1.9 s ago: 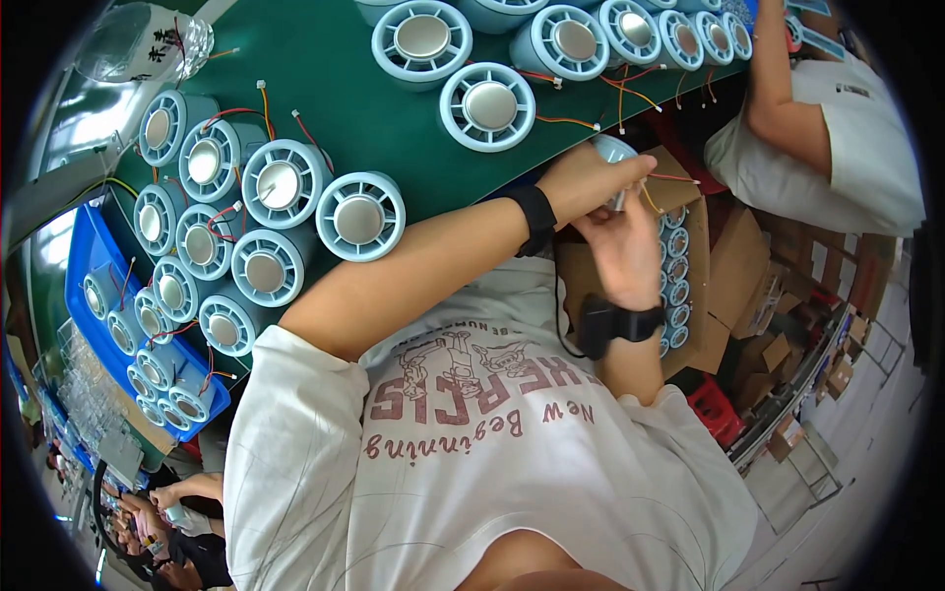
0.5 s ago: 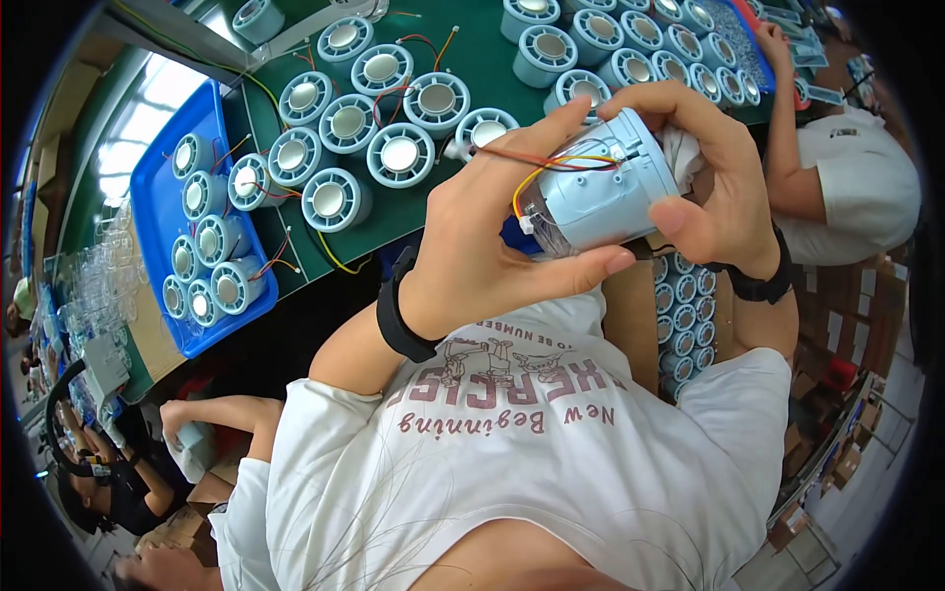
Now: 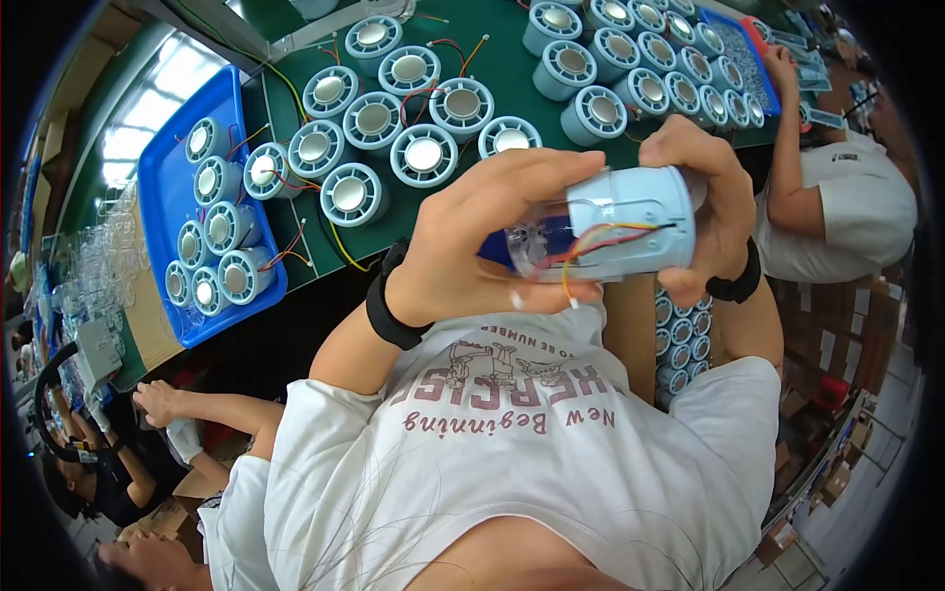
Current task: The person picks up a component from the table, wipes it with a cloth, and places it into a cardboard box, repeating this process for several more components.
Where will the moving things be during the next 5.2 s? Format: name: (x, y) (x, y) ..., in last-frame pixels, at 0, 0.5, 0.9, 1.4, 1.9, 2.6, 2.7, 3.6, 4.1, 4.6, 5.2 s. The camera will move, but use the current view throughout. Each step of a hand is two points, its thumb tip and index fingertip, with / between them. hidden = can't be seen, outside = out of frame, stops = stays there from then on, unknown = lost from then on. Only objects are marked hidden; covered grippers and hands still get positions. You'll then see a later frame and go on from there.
light blue cylindrical housing with wires: (631, 223) (611, 42) (539, 22) (530, 89) (499, 149) (448, 119) (452, 119) (431, 148) (375, 116) (168, 133) (201, 134)
clear plastic cover: (534, 241) (379, 206) (150, 222) hidden hidden hidden hidden hidden hidden hidden hidden
small white cloth: (694, 189) (649, 98) (596, 59) (585, 81) (568, 112) (554, 273) (572, 269) (540, 210) (590, 76) hidden hidden
left hand: (577, 286)/(591, 149) (439, 227)/(370, 135) (165, 212)/(124, 232) (177, 202)/(123, 210) (488, 226)/(449, 81) (460, 190)/(386, 80) (457, 187)/(379, 78) (448, 201)/(347, 102) (376, 170)/(333, 104) (201, 147)/(147, 135) (218, 140)/(183, 124)
right hand: (635, 272)/(644, 151) outside outside (543, 45)/(504, 37) (547, 77)/(502, 64) (598, 267)/(572, 252) (608, 282)/(578, 268) (561, 199)/(532, 201) outside outside outside

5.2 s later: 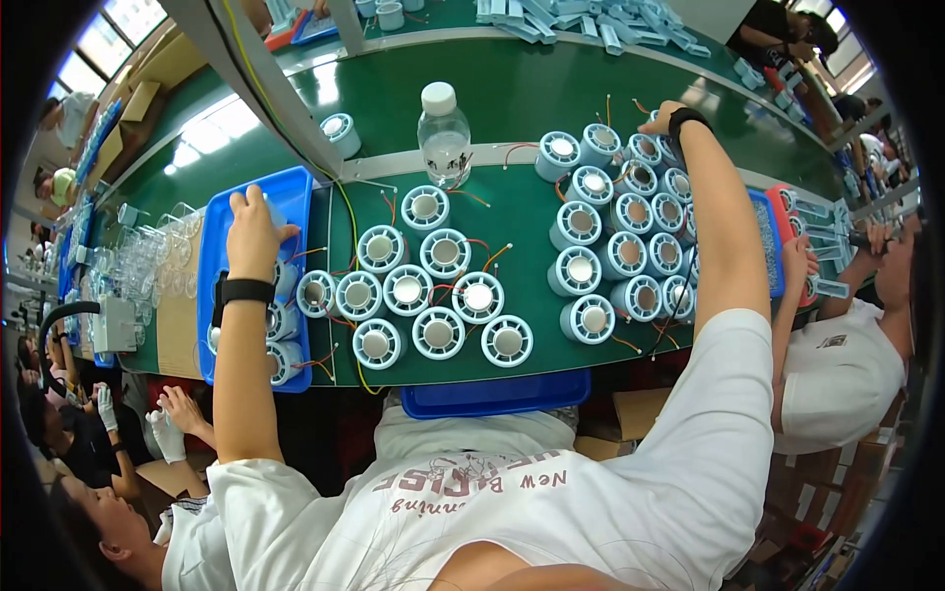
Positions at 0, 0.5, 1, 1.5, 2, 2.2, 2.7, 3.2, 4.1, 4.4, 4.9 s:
light blue cylindrical housing with wires: (659, 121) (638, 106) (458, 311) (520, 187) (540, 189) stops
light blue cylindrical housing with wires: (340, 134) (340, 134) (340, 134) (340, 134) (405, 124) (434, 121) (512, 119) (603, 426) (642, 518) (614, 513) hidden
left hand: (283, 225)/(258, 198) (342, 289)/(298, 239) (465, 351)/(467, 250) (397, 299)/(483, 293) (425, 348)/(479, 322) (440, 351)/(496, 334) (490, 397)/(502, 333) (579, 453)/(579, 357) (587, 455)/(600, 439) (539, 377)/(545, 343) (497, 358)/(517, 316)
right hand: (641, 130)/(661, 114) (653, 134)/(624, 77) (536, 298)/(525, 228) (578, 206)/(543, 131) (552, 183)/(543, 136) (512, 116)/(476, 83) (556, 129)/(541, 76) (641, 444)/(660, 361) (630, 528)/(657, 505) (598, 527)/(622, 508) (669, 482)/(686, 464)

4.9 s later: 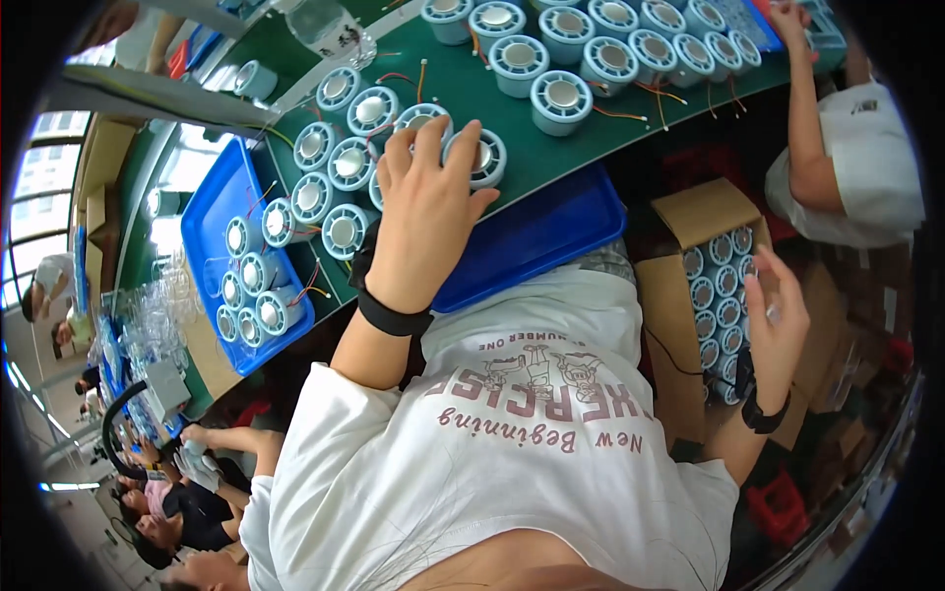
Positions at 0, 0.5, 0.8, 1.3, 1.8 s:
light blue cylindrical housing with wires: (255, 80) (255, 80) (255, 80) (252, 18) (342, 30)
left hand: (481, 190)/(472, 130) (538, 235)/(536, 163) (468, 321)/(469, 279) (407, 288)/(412, 259) (459, 165)/(365, 97)
right hand: (753, 280)/(764, 251) outside outside outside/(286, 11) (493, 43)/outside

